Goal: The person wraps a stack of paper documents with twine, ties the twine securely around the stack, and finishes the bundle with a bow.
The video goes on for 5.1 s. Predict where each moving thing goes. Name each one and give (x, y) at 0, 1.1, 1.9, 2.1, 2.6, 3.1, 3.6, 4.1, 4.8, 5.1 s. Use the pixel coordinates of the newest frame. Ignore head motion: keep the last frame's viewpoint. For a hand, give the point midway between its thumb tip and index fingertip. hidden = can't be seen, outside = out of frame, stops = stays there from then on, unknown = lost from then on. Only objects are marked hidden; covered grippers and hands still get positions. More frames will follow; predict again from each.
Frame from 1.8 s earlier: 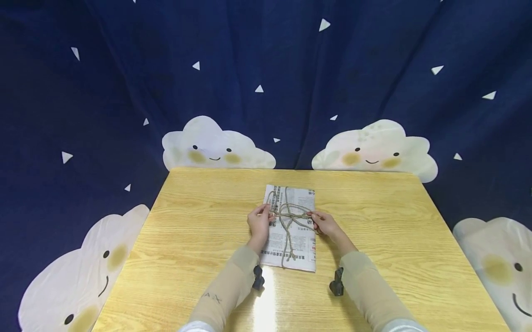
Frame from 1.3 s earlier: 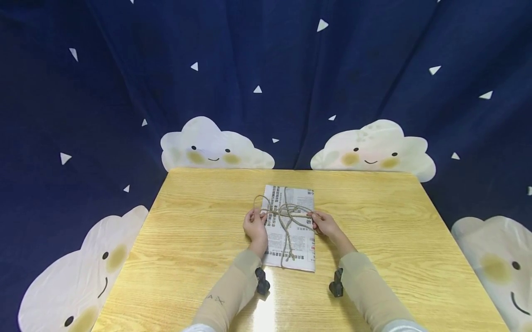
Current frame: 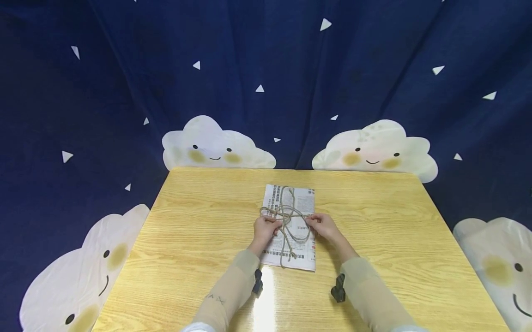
left hand: (281, 222) (279, 226) (262, 212) (254, 210) (233, 208) (233, 215) (271, 214) (275, 219) (274, 217) (265, 212)
right hand: (309, 219) (301, 215) (327, 214) (337, 216) (362, 223) (359, 230) (322, 217) (310, 221) (314, 218) (321, 217)

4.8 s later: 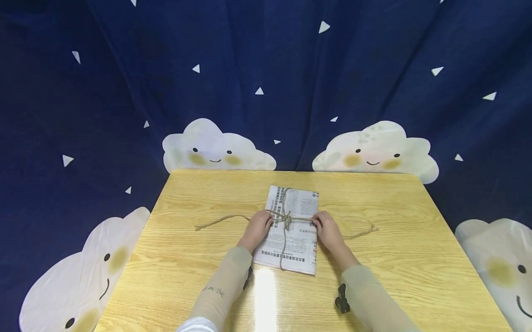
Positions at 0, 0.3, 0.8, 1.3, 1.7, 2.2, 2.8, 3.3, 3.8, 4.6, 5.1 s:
left hand: (274, 219) (266, 214) (256, 216) (258, 217) (274, 223) (274, 223) (276, 220) (273, 217) (267, 217) (264, 218) (279, 225)
right hand: (315, 220) (322, 218) (327, 223) (329, 226) (317, 226) (314, 222) (312, 219) (317, 221) (320, 221) (321, 221) (312, 216)

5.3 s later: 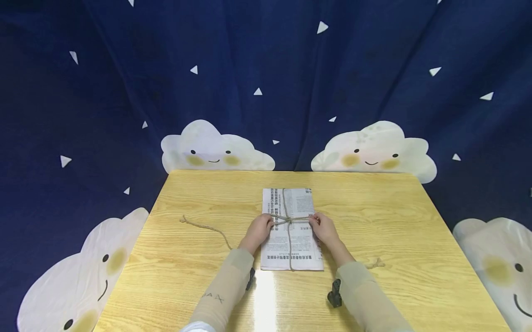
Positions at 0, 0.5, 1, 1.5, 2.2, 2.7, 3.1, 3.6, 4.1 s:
left hand: (276, 224) (272, 220) (270, 219) (270, 221) (256, 211) (276, 202) (285, 212) (285, 219) (287, 218)

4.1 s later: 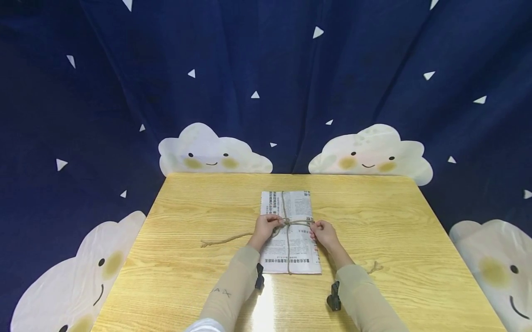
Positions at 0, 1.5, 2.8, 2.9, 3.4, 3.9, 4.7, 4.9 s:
right hand: (314, 227) (343, 225) (335, 199) (328, 197) (294, 201) (295, 201) (306, 210) (300, 210)

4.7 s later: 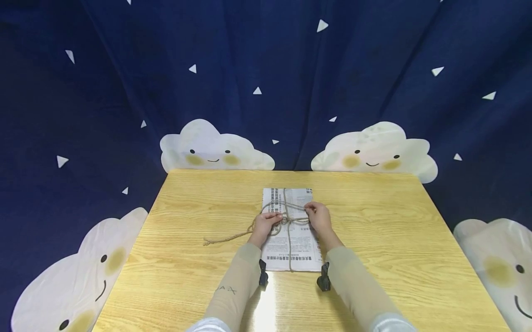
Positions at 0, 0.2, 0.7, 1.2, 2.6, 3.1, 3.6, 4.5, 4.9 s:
left hand: (284, 215) (284, 215) (284, 215) (284, 214) (290, 214) (291, 215) (250, 209) (261, 212) (275, 223)
right hand: (308, 208) (302, 208) (297, 208) (306, 211) (299, 211) (303, 209) (305, 211) stops

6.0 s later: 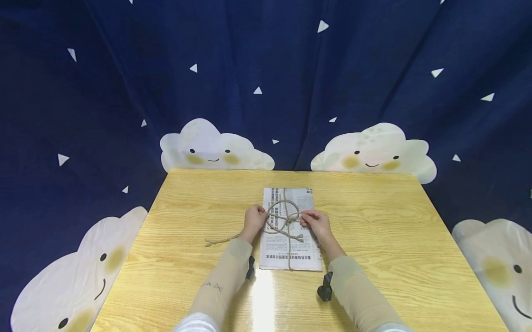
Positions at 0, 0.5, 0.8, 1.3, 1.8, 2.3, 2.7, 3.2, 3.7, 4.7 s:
left hand: (269, 214) (269, 216) (271, 219) (280, 224) (282, 224) (279, 211) (275, 214) (277, 217) (283, 222) (286, 212)

